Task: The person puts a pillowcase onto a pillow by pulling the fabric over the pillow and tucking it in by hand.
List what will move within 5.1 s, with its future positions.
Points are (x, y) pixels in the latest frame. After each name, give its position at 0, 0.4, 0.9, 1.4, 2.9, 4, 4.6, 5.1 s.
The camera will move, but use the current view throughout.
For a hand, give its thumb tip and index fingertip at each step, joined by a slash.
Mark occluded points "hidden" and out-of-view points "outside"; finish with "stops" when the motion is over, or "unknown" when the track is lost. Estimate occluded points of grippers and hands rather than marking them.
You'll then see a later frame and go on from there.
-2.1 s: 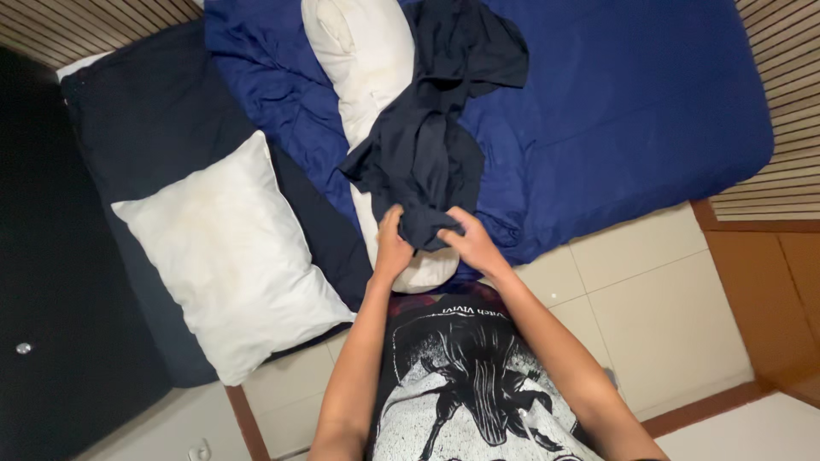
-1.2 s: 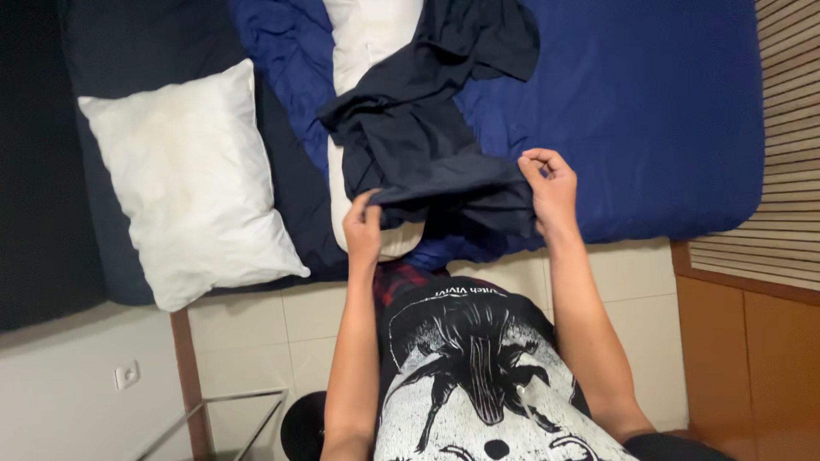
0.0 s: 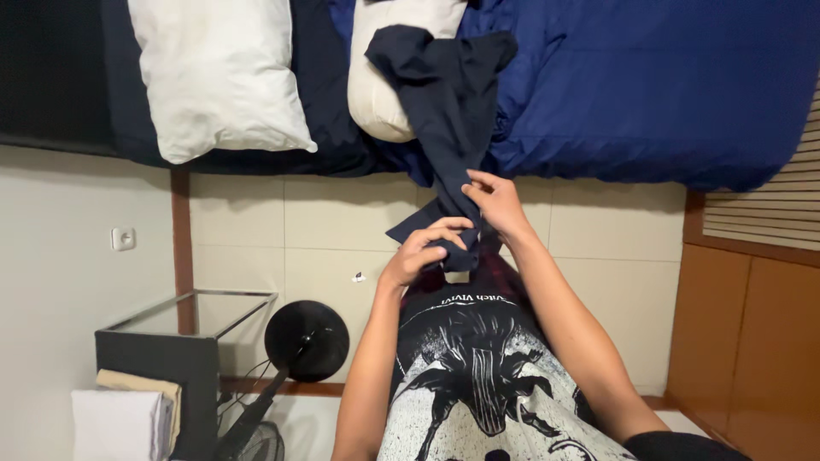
dark navy pillowcase: (448, 128) (499, 161) (564, 160) (556, 181) (356, 246) (211, 222) (171, 147) (84, 127)
left hand: (440, 257)/(457, 253) (454, 165)/(454, 156) (567, 233)/(575, 225) (517, 193)/(508, 185) (340, 263)/(292, 251) (144, 263)/(110, 263) (82, 211)/(87, 205) outside
right hand: (463, 187)/(465, 171) (532, 240)/(523, 236) (600, 154)/(584, 160) (581, 193)/(565, 178) (380, 226)/(367, 206) (250, 117)/(258, 116) (189, 30)/(200, 36) (131, 27)/(143, 42)

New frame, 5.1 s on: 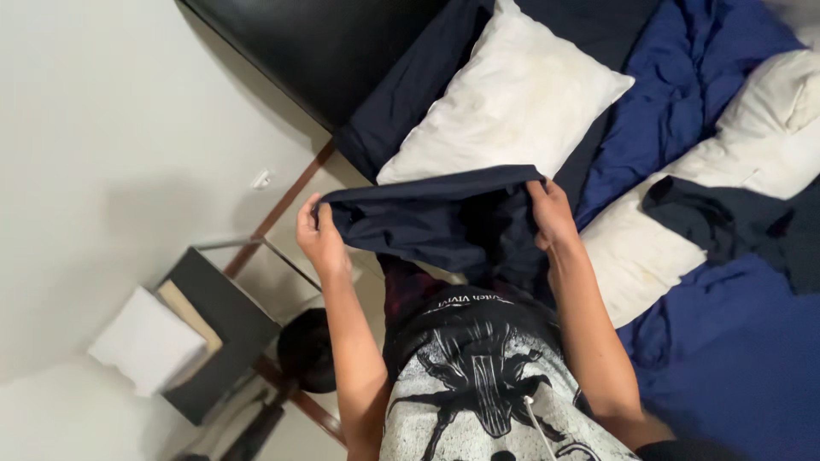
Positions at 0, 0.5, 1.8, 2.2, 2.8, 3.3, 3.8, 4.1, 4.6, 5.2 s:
dark navy pillowcase: (433, 218) (332, 171) (442, 55) (466, 48) (561, 39) (493, 43) (465, 47) (432, 51) (430, 39) (467, 9)
white rectangular pillow: (512, 102) (512, 102) (519, 106) (533, 96) (817, 22) (653, 67) (599, 40) (563, 74) (566, 71) (579, 132)
left hand: (324, 207)/(316, 193) (230, 144)/(235, 143) (444, 49)/(439, 43) (468, 27)/(463, 16) outside (487, 18)/outside (480, 28)/(479, 33) (487, 6)/(485, 12) outside (564, 44)/(554, 39)
right hand: (530, 178)/(520, 184) (455, 163)/(462, 156) (552, 104)/(590, 141) (580, 87)/(573, 95) (812, 98)/outside (717, 123)/(721, 107) (635, 83)/(633, 67) (555, 114)/(560, 82) (528, 71)/outside (537, 41)/(545, 19)

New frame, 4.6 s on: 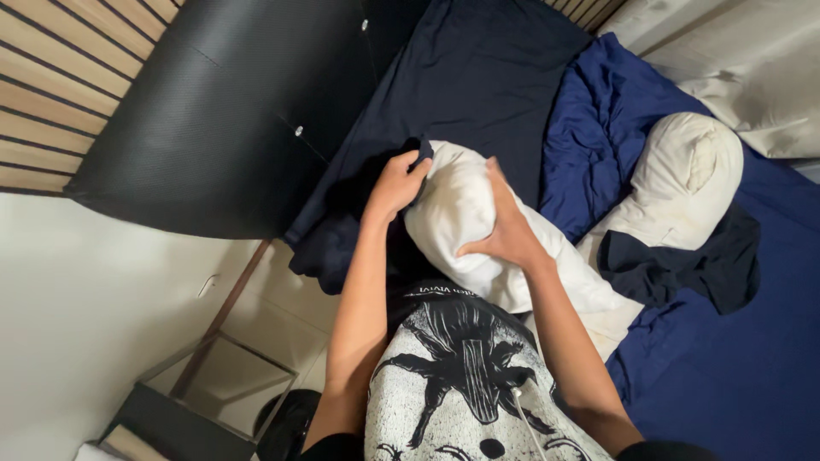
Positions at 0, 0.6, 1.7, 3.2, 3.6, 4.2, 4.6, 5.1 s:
dark navy pillowcase: (359, 211) (390, 199) (436, 175) (389, 204) (355, 189) (431, 120) (543, 134) (623, 286)
white rectangular pillow: (493, 237) (514, 258) (516, 240) (482, 236) (448, 236) (517, 220) (533, 254) (542, 400)
left hand: (428, 159)/(432, 158) (487, 229)/(477, 217) (433, 221)/(433, 211) (439, 262)/(434, 260) (385, 232)/(373, 222) (406, 178)/(406, 162) (509, 163)/(507, 157) (579, 317)/(594, 300)
right hand: (458, 256)/(489, 168) (461, 190)/(465, 166) (542, 162)/(544, 143) (414, 218)/(403, 209) (446, 212)/(461, 174) (479, 199)/(483, 207) (542, 221)/(535, 237) (593, 369)/(584, 376)

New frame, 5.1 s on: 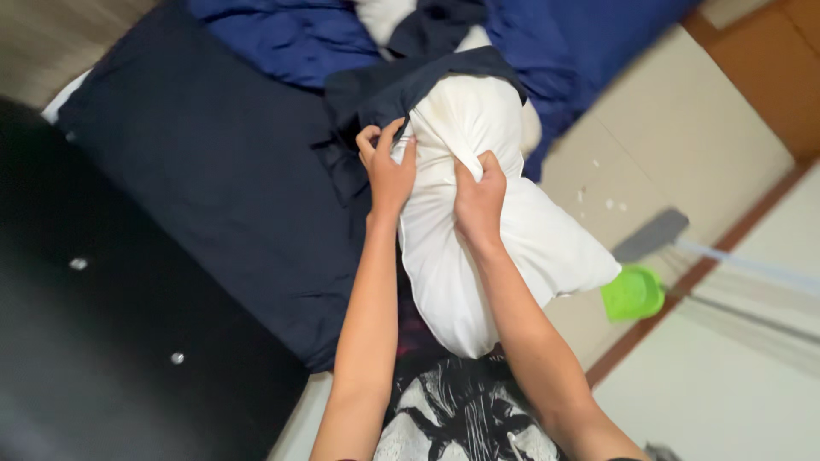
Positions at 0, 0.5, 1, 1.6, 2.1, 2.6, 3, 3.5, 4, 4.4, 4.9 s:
dark navy pillowcase: (391, 92) (550, 137) (586, 184) (559, 232) (511, 246) (474, 255) (472, 270) (465, 279) (474, 272) (467, 277) (456, 282)
white rectangular pillow: (480, 218) (590, 278) (568, 297) (515, 320) (445, 309) (413, 326) (405, 318) (407, 328) (411, 324) (411, 324) (400, 325)
left hand: (415, 147)/(401, 126) (563, 168)/(565, 156) (567, 217)/(581, 217) (535, 260)/(546, 264) (468, 260)/(478, 265) (438, 266)/(446, 272) (431, 259)/(443, 253) (450, 302)/(470, 302) (441, 287)/(448, 290) (442, 290)/(458, 291) (443, 310)/(459, 312)
right hand: (459, 159)/(462, 173) (625, 212)/(618, 209) (581, 269)/(578, 265) (509, 305)/(512, 294) (443, 295)/(446, 293) (482, 332)/(501, 326) (460, 324)/(460, 322) (446, 338)/(450, 337) (456, 342)/(480, 365) (437, 339)/(466, 342) (422, 337)/(450, 335)

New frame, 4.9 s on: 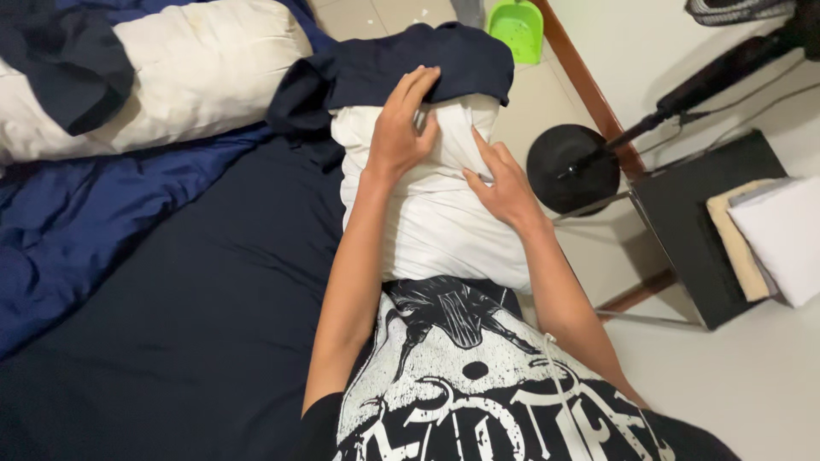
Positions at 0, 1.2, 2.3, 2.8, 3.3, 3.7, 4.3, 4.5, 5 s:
dark navy pillowcase: (391, 70) (401, 49) (411, 71) (420, 57) (419, 56) (422, 57) (421, 81) stops
white rectangular pillow: (438, 199) (448, 183) (450, 188) (443, 179) (450, 177) (456, 175) (454, 190) stops
left hand: (432, 116)/(438, 81) (460, 81)/(464, 70) (450, 120)/(452, 113) (363, 108)/(354, 89) (378, 89)/(375, 81) (424, 94)/(426, 87) (438, 137)/(433, 124) (443, 137)/(434, 112) (413, 147)/(416, 129)
right hand: (468, 177)/(476, 129) (450, 127)/(464, 80) (453, 133)/(457, 111) (462, 133)/(460, 102) (475, 133)/(468, 108) (427, 122)/(428, 110) (434, 143)/(435, 113) (447, 137)/(440, 130) (479, 127)/(487, 114)

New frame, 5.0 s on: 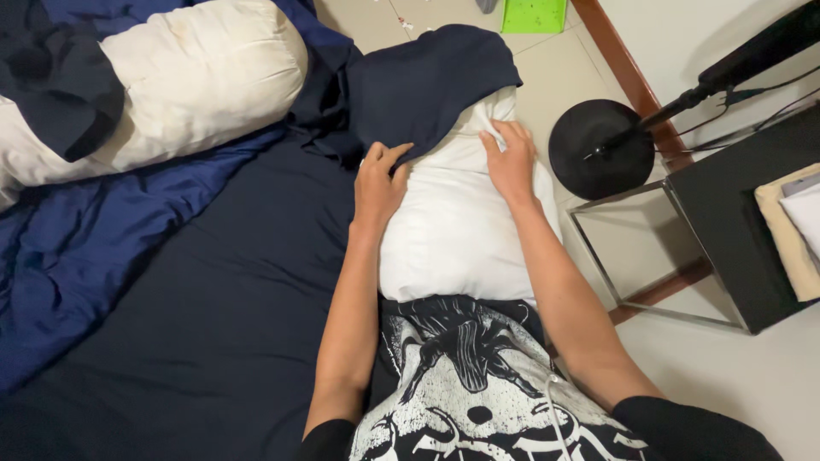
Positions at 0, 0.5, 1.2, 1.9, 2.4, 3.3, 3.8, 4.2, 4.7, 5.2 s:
dark navy pillowcase: (416, 87) (423, 69) (417, 86) (415, 89) (410, 90) (419, 92) (424, 84) (424, 96) (414, 100) (416, 97)
left hand: (408, 166)/(411, 147) (433, 108)/(420, 76) (449, 139)/(460, 126) (416, 153)/(427, 140) (423, 151)/(417, 132) (392, 166)/(396, 138) (425, 142)/(406, 92) (423, 143)/(436, 109) (422, 141)/(425, 125) (444, 153)/(443, 102)
right hand: (483, 136)/(492, 121) (453, 163)/(452, 152) (429, 169)/(438, 128) (452, 160)/(452, 148) (485, 115)/(486, 100) (466, 156)/(472, 130) (475, 134)/(480, 118) (490, 143)/(474, 114) (485, 148)/(478, 114) (460, 52)/(469, 50)

